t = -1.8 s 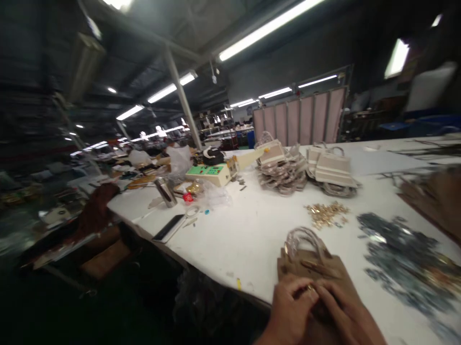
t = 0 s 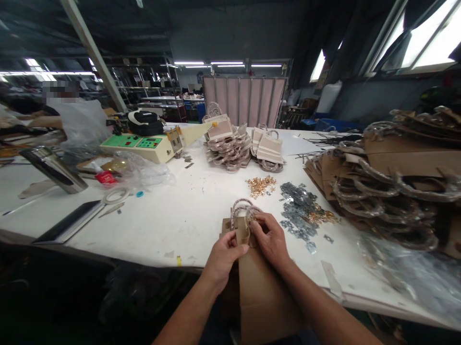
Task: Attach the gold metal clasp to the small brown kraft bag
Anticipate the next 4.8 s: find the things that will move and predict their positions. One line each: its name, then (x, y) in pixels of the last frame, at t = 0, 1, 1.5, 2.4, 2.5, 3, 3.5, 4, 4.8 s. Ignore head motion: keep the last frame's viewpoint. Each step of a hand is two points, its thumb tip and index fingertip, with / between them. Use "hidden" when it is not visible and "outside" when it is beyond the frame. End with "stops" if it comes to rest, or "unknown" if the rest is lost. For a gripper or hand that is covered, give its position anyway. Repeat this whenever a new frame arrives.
small brown kraft bag with wrapped handles: (259, 280) (259, 272) stops
gold metal clasp: (251, 219) (264, 232) (261, 232) (259, 232) (259, 232) (259, 232) stops
right hand: (256, 221)/(253, 218) (268, 234)/(261, 233) (265, 234)/(258, 234) (264, 236)/(254, 232) (264, 236)/(254, 231) (265, 235)/(255, 231) (263, 237)/(254, 232) (261, 236)/(255, 235) (259, 239)/(257, 238)

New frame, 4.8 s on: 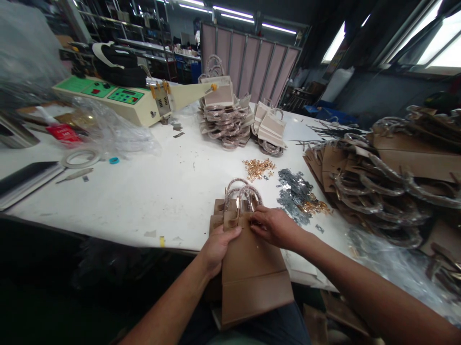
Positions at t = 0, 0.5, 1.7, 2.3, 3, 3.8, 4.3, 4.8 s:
small brown kraft bag with wrapped handles: (251, 263) (251, 262) (250, 260) (251, 261) (251, 263) (253, 267) (256, 246) (255, 243)
left hand: (244, 228)/(248, 222) (244, 228)/(248, 221) (243, 227)/(246, 221) (242, 227)/(247, 223) (242, 227)/(247, 221) (245, 228)/(246, 220) (243, 218)/(231, 209) unknown
right hand: (254, 226)/(252, 226) (254, 226)/(251, 224) (255, 224)/(251, 227) (254, 225)/(257, 228) (253, 225)/(256, 230) (256, 229)/(252, 227) (324, 220)/(324, 210) (317, 207)/(316, 204)

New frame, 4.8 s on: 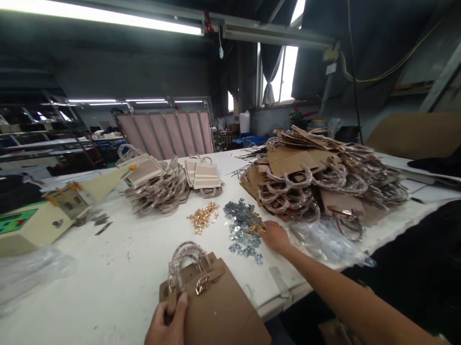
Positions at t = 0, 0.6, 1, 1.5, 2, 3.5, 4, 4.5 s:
small brown kraft bag with wrapped handles: (213, 319) (210, 316) (206, 309) outside outside (188, 315) (186, 329) outside
gold metal clasp: (206, 287) (208, 287) (201, 280) (179, 309) (180, 311) hidden hidden hidden
right hand: (260, 230)/(260, 227) (252, 216)/(255, 214) (255, 218)/(255, 216) (177, 319)/(180, 322) (180, 317)/(183, 318) (169, 334)/(169, 321) unknown

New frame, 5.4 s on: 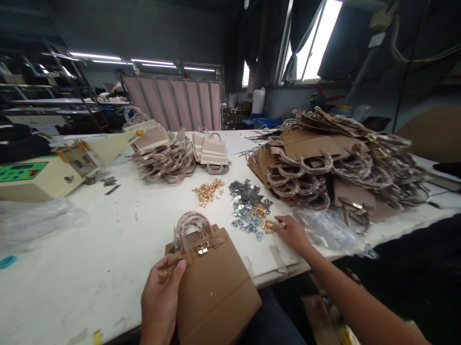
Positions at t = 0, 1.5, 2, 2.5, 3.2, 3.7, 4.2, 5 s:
small brown kraft bag with wrapped handles: (209, 283) (205, 300) (207, 296) (207, 297) (206, 305) (208, 310) stops
left hand: (185, 259)/(173, 255) (219, 243)/(219, 239) (211, 248)/(207, 239) (212, 253)/(206, 240) (212, 256)/(207, 248) (213, 253)/(211, 252) (213, 254)/(209, 258) (215, 255)/(206, 260)
right hand: (277, 224)/(275, 218) (215, 267)/(213, 269) (227, 237)/(226, 241) (227, 246)/(221, 239) (228, 250)/(223, 244) (228, 252)/(223, 252) (230, 254)/(225, 261) (230, 258)/(227, 238)

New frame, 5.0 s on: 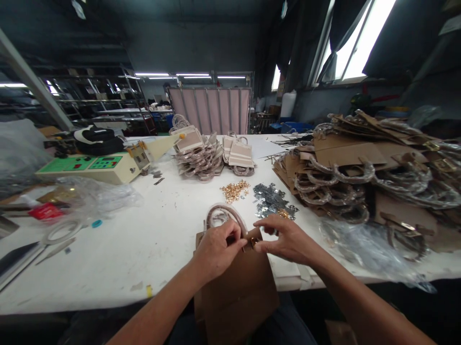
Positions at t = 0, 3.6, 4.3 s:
small brown kraft bag with wrapped handles: (235, 283) (223, 269) (223, 269)
gold metal clasp: hidden (224, 253) (223, 272)
left hand: (242, 241)/(236, 243) (222, 261)/(220, 257) (223, 273)/(220, 268)
right hand: (256, 246)/(253, 230) (228, 255)/(227, 250) (225, 277)/(224, 270)

